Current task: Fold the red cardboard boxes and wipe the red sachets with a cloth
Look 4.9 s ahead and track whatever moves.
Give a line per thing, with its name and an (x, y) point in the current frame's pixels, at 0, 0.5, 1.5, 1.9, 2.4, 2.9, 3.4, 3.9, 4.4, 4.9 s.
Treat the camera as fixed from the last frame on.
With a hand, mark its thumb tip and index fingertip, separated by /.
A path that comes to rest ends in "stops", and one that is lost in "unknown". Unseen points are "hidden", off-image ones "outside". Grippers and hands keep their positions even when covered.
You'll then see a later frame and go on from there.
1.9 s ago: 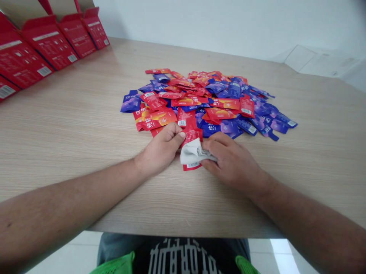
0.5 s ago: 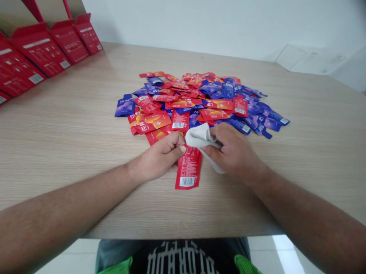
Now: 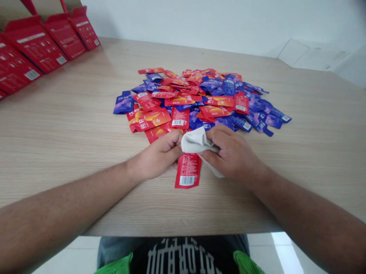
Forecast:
white cloth: (197, 143) (196, 146) (192, 150) (190, 156) (185, 164) (187, 162) (203, 138) (217, 134) (194, 153) (208, 144)
red sachet with orange fruit print: (189, 163) (188, 164) (188, 154) (188, 150) (187, 144) (187, 146) (189, 162) (185, 153) (177, 159) (190, 150)
left hand: (191, 147)/(182, 152) (191, 148)/(182, 153) (187, 139)/(178, 143) (184, 136)/(176, 140) (180, 133)/(173, 138) (183, 137)/(175, 142) (190, 146)/(181, 151) (181, 134)/(175, 136) (196, 142)/(191, 145) (192, 143)/(193, 151)
right hand: (203, 148)/(207, 146) (203, 148)/(208, 147) (199, 162)/(197, 160) (197, 165)/(195, 160) (195, 168)/(192, 164) (200, 159)/(198, 155) (199, 148)/(206, 146) (210, 127)/(207, 122) (191, 155)/(196, 153) (202, 141)/(207, 137)

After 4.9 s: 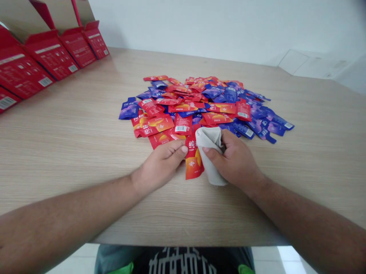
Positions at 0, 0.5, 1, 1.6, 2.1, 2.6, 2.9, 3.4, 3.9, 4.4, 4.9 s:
white cloth: (210, 151) (191, 166) (205, 148) (188, 172) (193, 158) (186, 170) (186, 173) (193, 163) (196, 156) (190, 179) (198, 152)
red sachet with orange fruit print: (193, 157) (193, 157) (194, 169) (192, 157) (191, 154) (190, 151) stops
left hand: (196, 150)/(196, 157) (195, 152)/(186, 155) (192, 159)/(184, 160) (192, 152)/(186, 155) (189, 146)/(181, 149) (189, 147)/(182, 149) (189, 147)/(182, 149) (188, 146)/(181, 147) (187, 144)/(181, 146) (187, 143)/(181, 145) (187, 143)/(179, 143)
right hand: (205, 147)/(210, 143) (204, 167)/(207, 166) (205, 155)/(213, 156) (199, 173)/(203, 171) (199, 166)/(198, 160) (199, 171)/(193, 164) (199, 172)/(195, 168) (202, 166)/(199, 162) (202, 163)/(200, 158) (202, 173)/(198, 169) (203, 161)/(201, 156)

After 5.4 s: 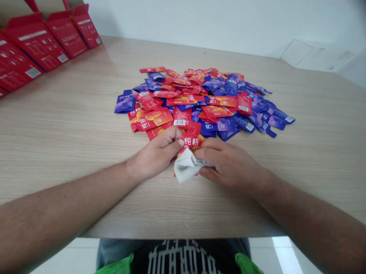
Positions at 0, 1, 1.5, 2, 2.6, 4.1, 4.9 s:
white cloth: (187, 166) (209, 136) (207, 139) (198, 149) (191, 162) (186, 170) (201, 145)
red sachet with orange fruit print: (189, 150) (189, 160) (189, 163) (187, 166) (190, 155) (190, 143) (191, 156)
left hand: (188, 142)/(180, 145) (188, 148)/(181, 152) (190, 150)/(184, 154) (192, 151)/(185, 154) (192, 145)/(184, 148) (187, 139)/(179, 140) (191, 145)/(182, 147)
right hand: (199, 162)/(197, 157) (205, 140)/(207, 135) (204, 142)/(208, 138) (200, 151)/(204, 146) (201, 162)/(203, 159) (199, 171)/(197, 165) (201, 154)/(207, 150)

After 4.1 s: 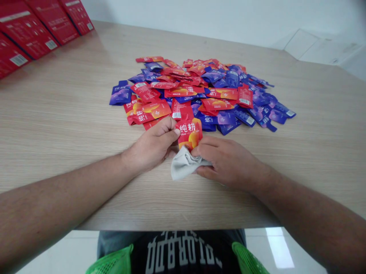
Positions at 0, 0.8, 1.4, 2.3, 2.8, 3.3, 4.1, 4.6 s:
white cloth: (184, 164) (200, 138) (210, 132) (209, 134) (201, 140) (179, 177) (196, 143) (224, 126)
red sachet with orange fruit print: (189, 137) (189, 150) (190, 156) (190, 158) (188, 155) (190, 144) (189, 155) (186, 144)
left hand: (185, 133)/(178, 133) (190, 138)/(181, 140) (189, 143)/(180, 147) (190, 146)/(182, 149) (192, 143)/(182, 145) (189, 138)/(179, 141) (191, 143)/(181, 144) (183, 134)/(174, 136)
right hand: (197, 165)/(195, 159) (200, 148)/(206, 144) (203, 135)/(210, 132) (201, 138)/(210, 135) (198, 151)/(207, 148) (193, 174)/(195, 170) (199, 150)/(207, 146) (216, 120)/(223, 119)

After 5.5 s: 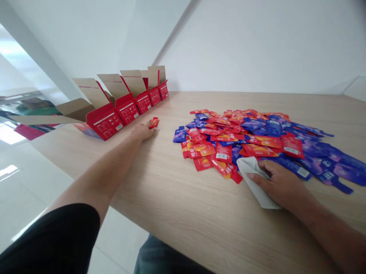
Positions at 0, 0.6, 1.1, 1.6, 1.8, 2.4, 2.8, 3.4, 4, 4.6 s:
white cloth: (255, 179) (256, 182) (257, 183) (257, 183) (258, 185) (262, 188) (254, 184) (251, 177) (257, 179) (241, 197)
red sachet with orange fruit print: (153, 123) (154, 120) (148, 120) (145, 119) stops
red sachet with orange fruit print: (202, 150) (202, 150) (202, 150) (202, 150) (202, 150) (202, 150) (202, 150) (203, 148) (213, 158) (231, 189)
left hand: (157, 128)/(151, 123) (158, 122)/(150, 120) (151, 122)/(144, 120) unknown
right hand: (249, 172)/(253, 171) (250, 173)/(255, 174) (251, 174)/(257, 175) (252, 175)/(257, 175) (251, 176)/(257, 176) (254, 179)/(259, 178) (249, 176)/(255, 176) (247, 171)/(250, 169) (252, 176)/(251, 172) (238, 198)/(240, 194)

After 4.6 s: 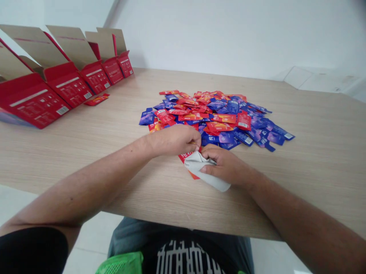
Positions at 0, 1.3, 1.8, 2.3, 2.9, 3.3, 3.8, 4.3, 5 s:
white cloth: (201, 167) (196, 159) (201, 152) (191, 173) (195, 163) (193, 165) (207, 147) (200, 155) (208, 147)
red sachet with orange fruit print: (190, 161) (192, 156) (194, 157) (194, 152) (193, 154) (192, 157) stops
left hand: (194, 148)/(196, 150) (193, 152)/(186, 155) stops
right hand: (198, 169)/(201, 165) (204, 164)/(200, 158) (206, 158)/(203, 152) (204, 171)/(197, 165) (206, 163)/(201, 157) (205, 163)/(201, 157) (207, 154)/(207, 149) (205, 158)/(204, 153) (207, 153)/(208, 149)

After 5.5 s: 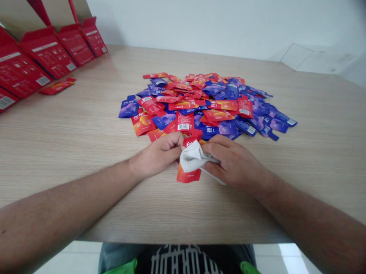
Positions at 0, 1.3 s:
white cloth: (194, 158) (190, 167)
red sachet with orange fruit print: (190, 158) (191, 147)
right hand: (203, 157)/(201, 151) (203, 167)/(198, 162)

